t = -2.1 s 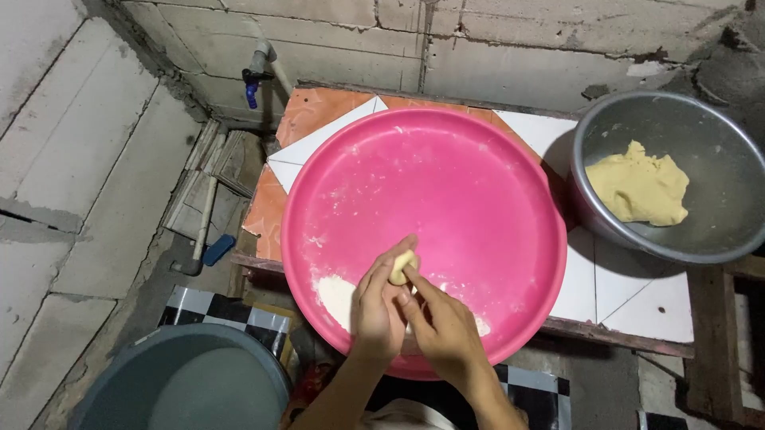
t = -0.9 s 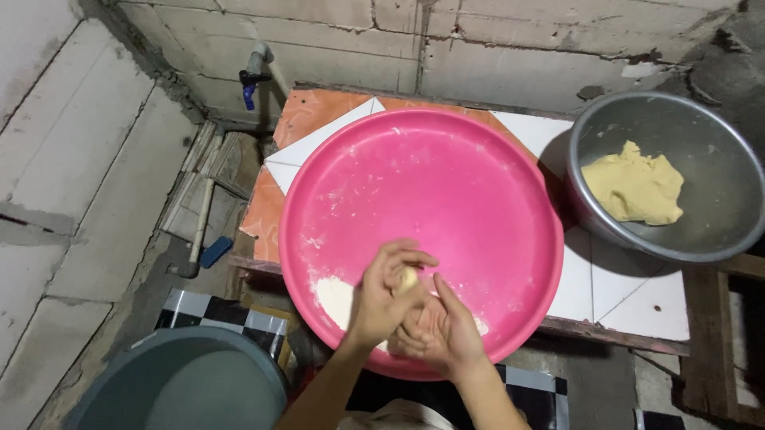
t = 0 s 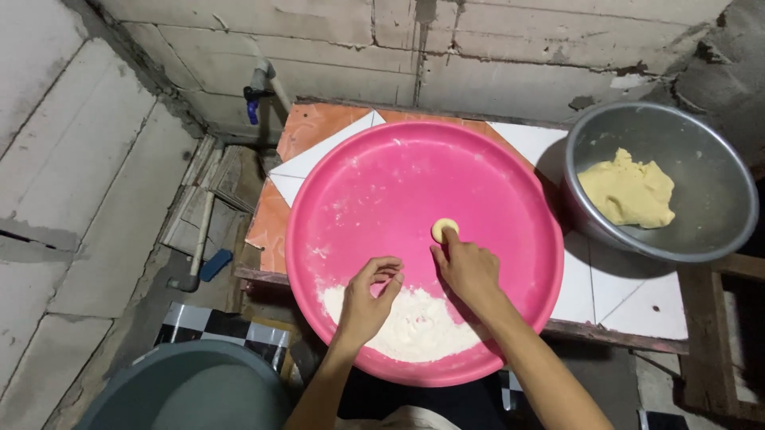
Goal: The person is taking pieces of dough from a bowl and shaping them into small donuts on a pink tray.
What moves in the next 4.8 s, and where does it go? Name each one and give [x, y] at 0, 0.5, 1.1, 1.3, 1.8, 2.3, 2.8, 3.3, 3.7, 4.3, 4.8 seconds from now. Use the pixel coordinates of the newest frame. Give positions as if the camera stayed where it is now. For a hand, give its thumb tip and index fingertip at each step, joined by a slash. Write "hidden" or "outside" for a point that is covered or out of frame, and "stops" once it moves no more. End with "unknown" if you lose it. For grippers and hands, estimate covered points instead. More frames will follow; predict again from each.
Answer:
small yellow dough ring: [445, 231] [453, 240] [487, 204] [450, 228] [456, 237] [429, 265] [444, 270] [428, 279] [449, 236] [455, 252] [455, 255]
left hand: [402, 277]/[400, 264] [416, 237]/[432, 237] [410, 287]/[417, 270] [400, 286]/[407, 272] [407, 265]/[427, 260] [411, 260]/[432, 253] [400, 269]/[435, 272] outside/[462, 354] [396, 303]/[404, 284] [414, 245]/[434, 247] [426, 307]/[447, 273]
right hand: [432, 249]/[444, 236] [478, 238]/[458, 249] [474, 225]/[480, 208] [434, 239]/[451, 240] [479, 239]/[459, 244] [450, 274]/[423, 264] [466, 278]/[435, 273] [449, 285]/[433, 285] [435, 249]/[449, 250] [479, 253]/[461, 251] [450, 262]/[433, 267]

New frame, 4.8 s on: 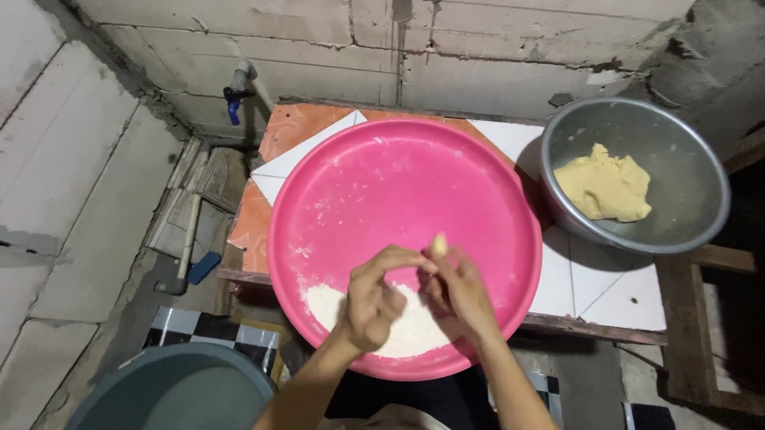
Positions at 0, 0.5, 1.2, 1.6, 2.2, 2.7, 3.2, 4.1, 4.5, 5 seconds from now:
small yellow dough ring: [439, 246] [434, 222] [416, 266] [422, 228] [403, 268] [425, 261] [428, 257] [433, 251] [433, 243] [432, 233]
left hand: [404, 296]/[426, 262] [388, 267]/[397, 259] [436, 269]/[448, 228] [393, 271]/[405, 260] [379, 242]/[407, 236] [426, 263]/[437, 232] [411, 330]/[453, 280] [401, 237]/[420, 240] [453, 306]/[466, 258] [393, 276]/[408, 269]
right hand: [434, 253]/[418, 258] [425, 234]/[434, 229] [430, 269]/[416, 276] [408, 247]/[421, 240] [439, 246]/[433, 241] [437, 273]/[417, 284] [433, 275]/[431, 311] [457, 247]/[436, 247] [434, 261]/[420, 270] [426, 239]/[441, 239]

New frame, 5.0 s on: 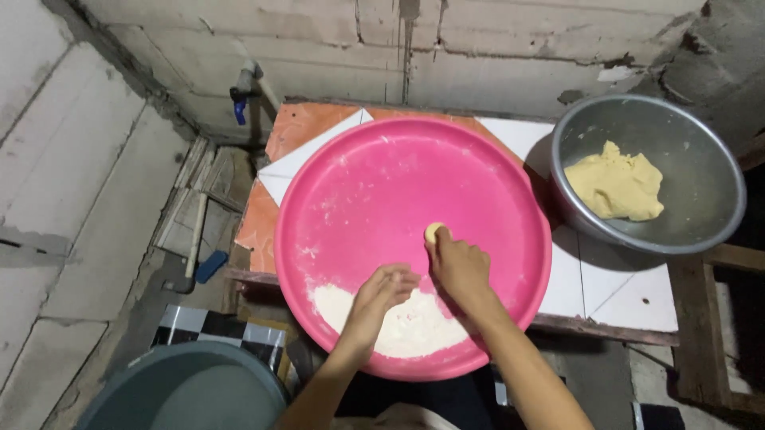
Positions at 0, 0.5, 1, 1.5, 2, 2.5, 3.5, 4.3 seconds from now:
small yellow dough ring: [435, 233] [428, 270] [431, 223] [423, 246] [452, 232] [427, 231] [436, 236] [429, 238]
left hand: [396, 276]/[411, 270] [417, 234]/[434, 221] [388, 256]/[400, 252] [395, 241]/[416, 244] [419, 276]/[435, 256] [392, 256]/[403, 253] [409, 273]/[407, 248] [429, 258]/[441, 229]
right hand: [429, 240]/[444, 239] [443, 263]/[424, 270] [416, 239]/[429, 231] [443, 242]/[431, 248] [439, 246]/[443, 251] [422, 235]/[424, 239] [448, 254]/[456, 241] [460, 264]/[462, 251]

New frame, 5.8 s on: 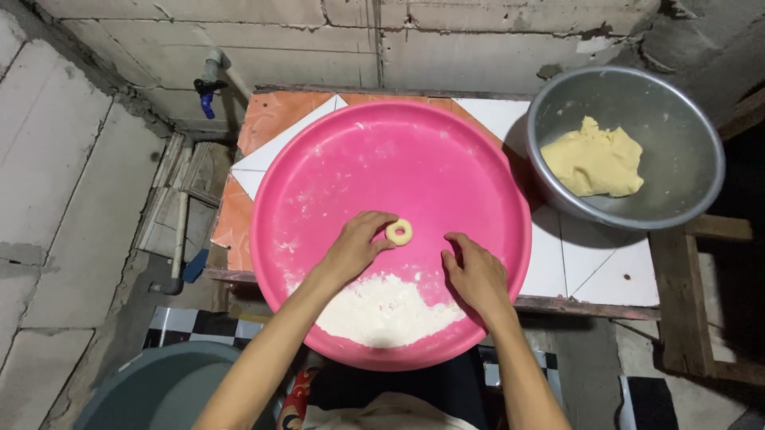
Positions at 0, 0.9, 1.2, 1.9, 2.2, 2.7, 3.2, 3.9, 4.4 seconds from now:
small yellow dough ring: [399, 232] [407, 236] [407, 236] [405, 228] [418, 153] [423, 127] stops
large yellow dough lump: [593, 161] [593, 161] [593, 161] [593, 161] [593, 161] [593, 161] [593, 161] [593, 161] [613, 154]
left hand: [394, 248]/[396, 221] [413, 262]/[404, 221] [411, 254]/[404, 224] [412, 247]/[405, 215] [425, 171]/[414, 136] [414, 148]/[409, 155] [355, 220]/[396, 207] [556, 181]/[566, 143] [564, 196]/[557, 143]
right hand: [448, 255]/[448, 242] [436, 257]/[435, 237] [418, 268]/[425, 243] [477, 249]/[473, 234] [493, 241]/[487, 233] [488, 247]/[487, 244] [401, 278]/[387, 230] [567, 202]/[583, 122] [583, 193]/[573, 145]

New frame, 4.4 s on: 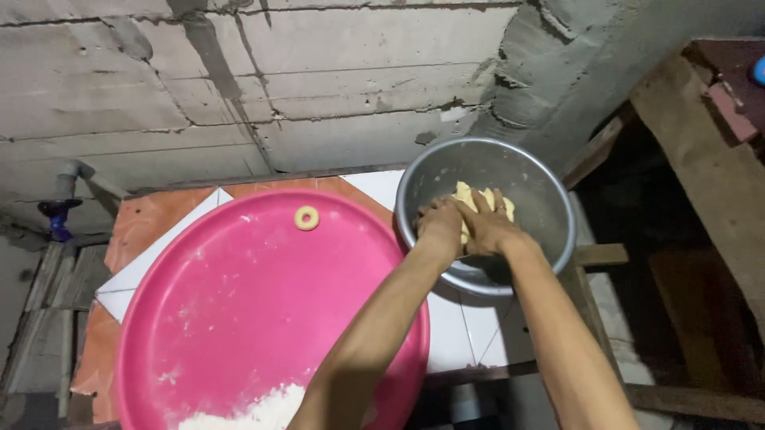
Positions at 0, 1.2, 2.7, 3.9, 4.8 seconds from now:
small yellow dough piece: hidden hidden hidden [440, 205] [419, 193]
large yellow dough lump: [478, 215] [467, 228] stops
left hand: [457, 251]/[442, 200] [443, 226]/[459, 202] [452, 232]/[442, 237] [463, 195]/[454, 221] [394, 157]/[421, 201]
right hand: [471, 246]/[455, 202] [452, 260]/[461, 214] [450, 263]/[454, 220] [441, 263]/[457, 219] [436, 254]/[453, 215]

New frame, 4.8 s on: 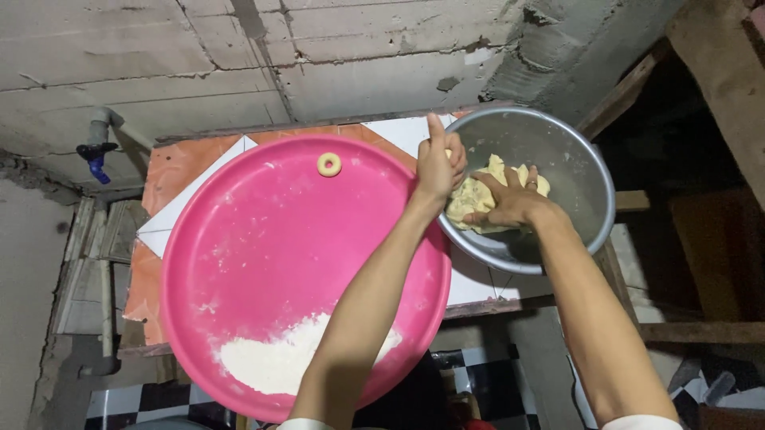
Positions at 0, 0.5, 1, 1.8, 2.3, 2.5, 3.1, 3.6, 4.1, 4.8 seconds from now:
small yellow dough piece: [449, 155] [365, 211] [324, 230] [340, 234] [348, 238] [349, 236] [355, 240] [346, 247] [313, 253] [358, 236]
left hand: [425, 117]/[452, 164] [362, 211]/[367, 195] [319, 236]/[332, 228] [311, 241]/[316, 227] [321, 244]/[325, 227] [320, 240]/[318, 218] [352, 266]/[335, 224] [360, 261]/[352, 229] [295, 226]/[324, 227] [314, 228]/[336, 223]
right hand: [462, 219]/[478, 180] [473, 220]/[488, 174] [308, 246]/[317, 216] [332, 233]/[329, 224] [350, 219]/[342, 209] [346, 230]/[348, 202] [349, 231]/[341, 229] [375, 208]/[339, 197] [347, 232]/[345, 209] [351, 228]/[341, 233]

